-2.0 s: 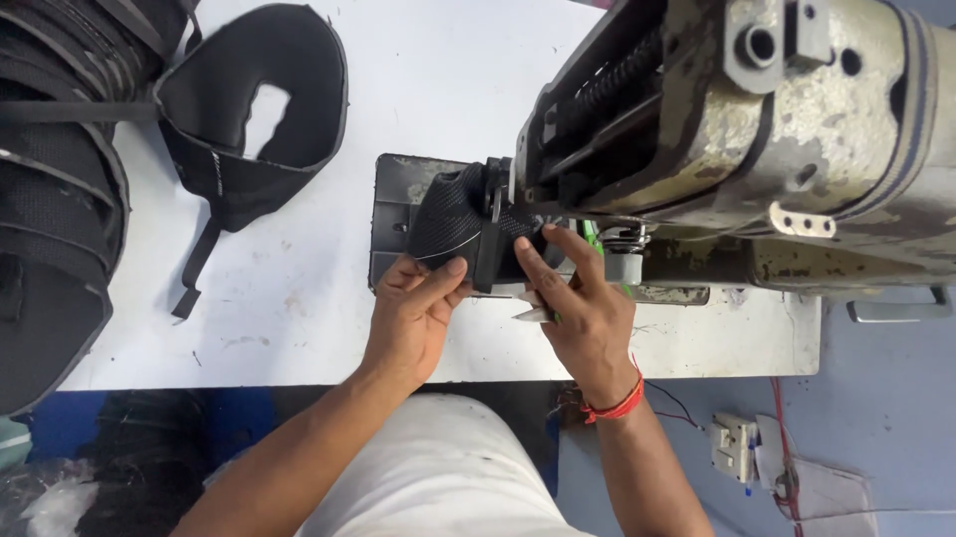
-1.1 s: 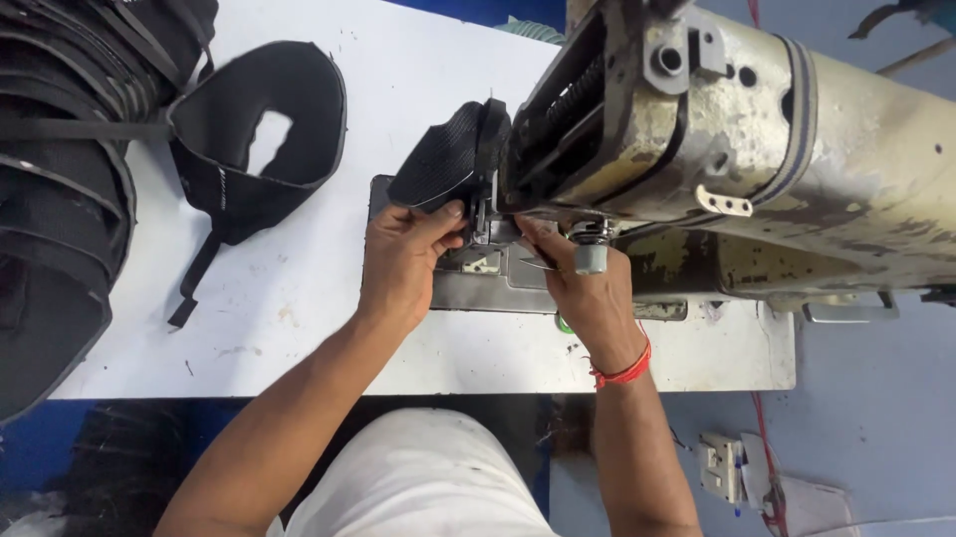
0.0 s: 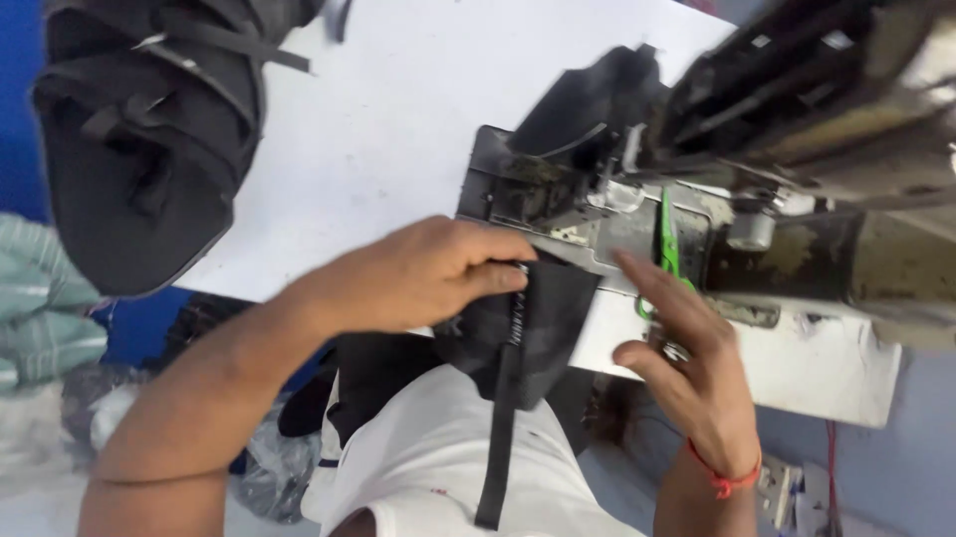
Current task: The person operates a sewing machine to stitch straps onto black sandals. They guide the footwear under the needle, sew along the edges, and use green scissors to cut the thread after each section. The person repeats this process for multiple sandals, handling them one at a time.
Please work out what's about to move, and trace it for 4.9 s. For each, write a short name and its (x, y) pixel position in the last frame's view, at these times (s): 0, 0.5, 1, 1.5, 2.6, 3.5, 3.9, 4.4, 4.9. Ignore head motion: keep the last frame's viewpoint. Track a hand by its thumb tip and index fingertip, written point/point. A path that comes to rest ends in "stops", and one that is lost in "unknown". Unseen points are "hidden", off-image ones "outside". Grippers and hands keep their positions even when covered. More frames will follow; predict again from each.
black shoe upper with strap: (515, 325) (595, 292) (615, 299) (628, 299) (608, 278) (613, 283) (613, 291) (589, 309) (594, 229)
small green-handled thread snips: (669, 346) (710, 384) (640, 407) (634, 364) (657, 335) (658, 333) (644, 356) (647, 286) (664, 214)
left hand: (522, 286)/(526, 285) (589, 310)/(572, 266) (599, 313)/(596, 250) (610, 320)/(600, 278) (595, 253)/(581, 249) (599, 261)/(579, 255) (590, 267)/(577, 262) (580, 282)/(572, 288) (579, 209)/(572, 219)
right hand: (616, 332)/(638, 265) (631, 331)/(670, 303) (581, 377)/(595, 378) (589, 331)/(590, 335) (592, 328)/(609, 270) (594, 324)/(609, 269) (601, 337)/(612, 280) (599, 289)/(628, 265) (611, 214)/(645, 189)

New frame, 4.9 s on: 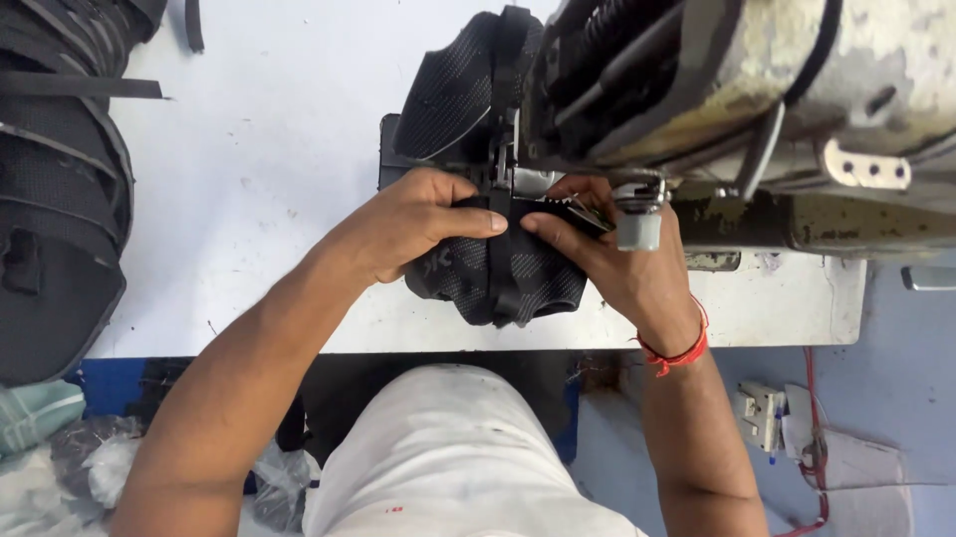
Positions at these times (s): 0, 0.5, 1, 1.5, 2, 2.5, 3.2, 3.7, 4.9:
black shoe upper with strap: (500, 261) (501, 240) (501, 228) (504, 217) (492, 216) (486, 217) (500, 208) (500, 205) (511, 194)
small green-handled thread snips: (586, 218) hidden hidden hidden (529, 314) (529, 324) (515, 320) (555, 329) (607, 217)
left hand: (498, 226)/(497, 234) (497, 202)/(497, 206) (501, 197)/(492, 194) (500, 194)/(484, 171) (486, 273)/(471, 190) (479, 258)/(477, 203) (486, 249)/(484, 209) (496, 241)/(477, 208) (522, 193)/(491, 144)
right hand: (530, 228)/(561, 193) (528, 198)/(534, 167) (543, 188)/(542, 165) (587, 191)/(591, 175) (519, 279)/(500, 248) (520, 276)/(500, 252) (502, 284)/(501, 250) (528, 288)/(519, 260) (570, 191)/(570, 172)

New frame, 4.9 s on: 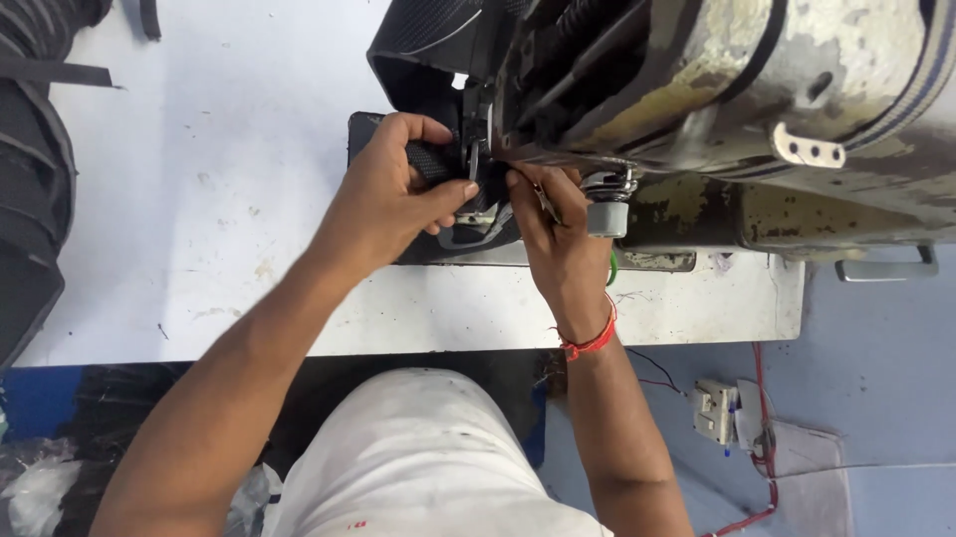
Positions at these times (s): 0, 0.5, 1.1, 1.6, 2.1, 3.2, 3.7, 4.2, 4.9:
black shoe upper with strap: (433, 45) (433, 45) (433, 45) (339, 100) (321, 116) (321, 116) (321, 116) (287, 163) (288, 168)
black shoe upper with strap: (460, 186) (463, 174) (471, 176) (453, 168) (445, 162) (449, 169) (456, 168) stops
small green-handled thread snips: (550, 209) (556, 201) hidden hidden (516, 224) (512, 227) (550, 292) (453, 260) (411, 223)
left hand: (470, 185)/(440, 139) (474, 181)/(446, 135) (458, 163)/(435, 110) (461, 188)/(465, 171) (455, 177)/(457, 186) (450, 185)/(430, 223) (321, 177)/(267, 149) (329, 207)/(285, 215) (363, 249)/(325, 266)
right hand: (516, 183)/(515, 166) (517, 175)/(518, 159) (567, 208)/(559, 229) (553, 207)/(552, 179) (512, 227)/(499, 173) (509, 233)/(508, 164) (526, 299)/(533, 239) (420, 265)/(454, 234) (408, 236)/(449, 251)

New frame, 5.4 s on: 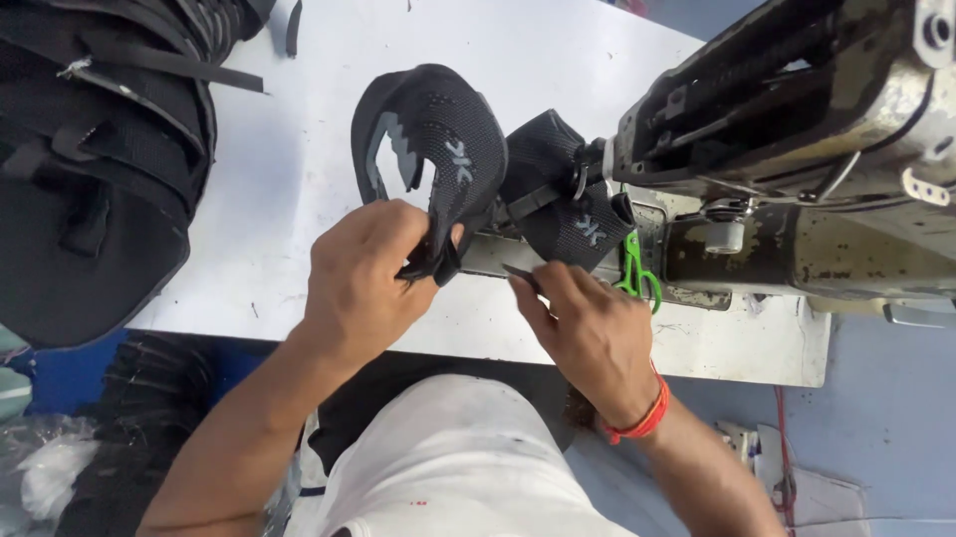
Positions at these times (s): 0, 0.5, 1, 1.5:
black shoe upper with strap: (433, 161) (464, 188) hidden hidden
black shoe upper with strap: (556, 194) (556, 194) (539, 192) (525, 207)
small green-handled thread snips: (526, 279) (506, 245) (529, 322) (576, 272)
left hand: (455, 235)/(419, 247) (452, 278)/(398, 275) (498, 162)/(501, 169) (520, 248)/(519, 216)
right hand: (518, 279)/(547, 284) (494, 253)/(524, 253) (521, 319)/(541, 260) (584, 257)/(584, 215)

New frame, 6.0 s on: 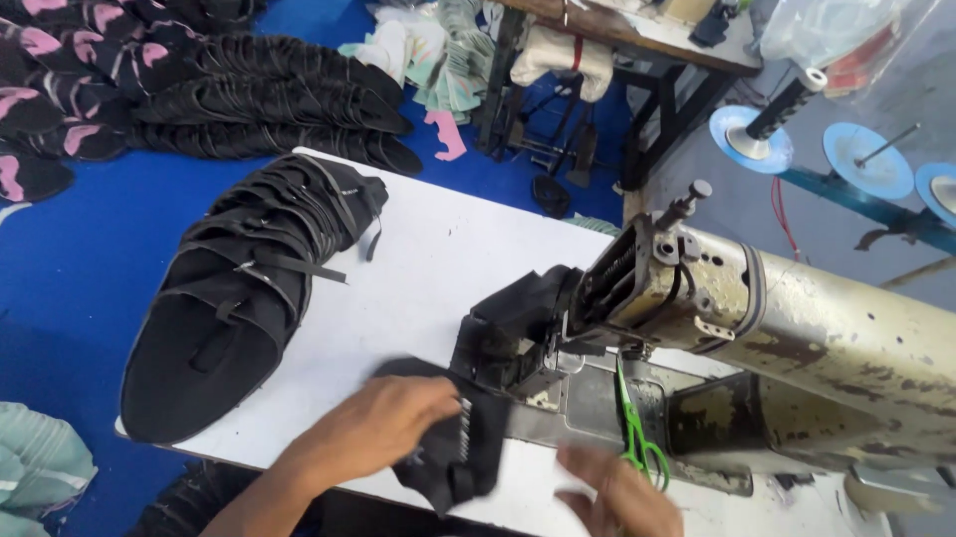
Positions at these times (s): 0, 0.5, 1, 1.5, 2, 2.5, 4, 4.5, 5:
black shoe upper with strap: (451, 436) (523, 456) (539, 400) (532, 385) (531, 367) (540, 370) (526, 351) stops
small green-handled thread snips: hidden hidden (604, 383) (580, 407) (553, 433) (524, 462) (541, 476) (536, 475) (576, 411)
left hand: (453, 408)/(440, 413) (532, 443)/(514, 412) (541, 412)/(519, 397) (538, 392)/(513, 380) (543, 369)/(527, 351) (539, 375)/(525, 347) (513, 376)/(523, 358) (531, 387)/(521, 360) (523, 385)/(512, 353)
right hand: (560, 482)/(568, 448) (555, 464)/(588, 440) (562, 398)/(595, 383) (561, 371)/(570, 354) (589, 352)/(597, 338) (530, 441)/(522, 408) (526, 446)/(524, 420) (522, 447)/(523, 421) (546, 381)/(552, 368)

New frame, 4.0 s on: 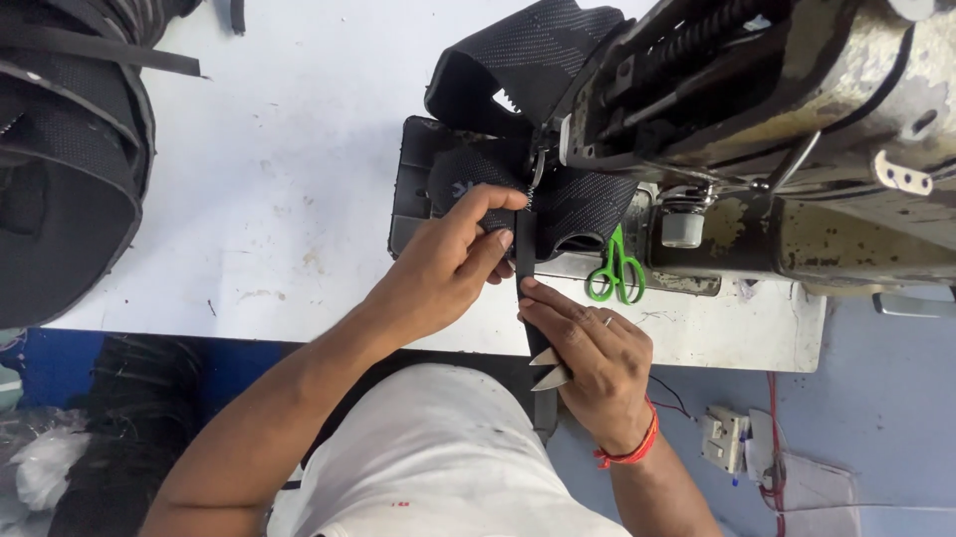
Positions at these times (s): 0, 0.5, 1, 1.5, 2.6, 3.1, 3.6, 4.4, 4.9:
black shoe upper with strap: (515, 67) (515, 67) (515, 67) (515, 67) (515, 67) (515, 67) (382, 117) (409, 204) (409, 204)
black shoe upper with strap: (530, 201) (534, 203) (527, 195) (530, 204) (530, 219) (518, 212) (503, 174) (501, 183) (508, 171)
small green-handled thread snips: (550, 370) (542, 366) (596, 280) (589, 249) hidden hidden hidden (563, 254) (562, 258)
left hand: (510, 237)/(523, 206) (535, 249)/(519, 206) (522, 245)/(506, 196) (526, 210)/(510, 172) (535, 197)/(515, 147) (518, 131)/(510, 113) (516, 183)/(512, 170) (523, 183)/(528, 176) (520, 177)/(521, 177)
right hand: (529, 329)/(527, 302) (522, 328)/(525, 300) (556, 238)/(566, 222) (560, 215)/(573, 203) (586, 172)/(585, 164) (595, 205)/(579, 195) (619, 207)/(619, 179) (557, 247)/(561, 184) (549, 243)/(567, 185)

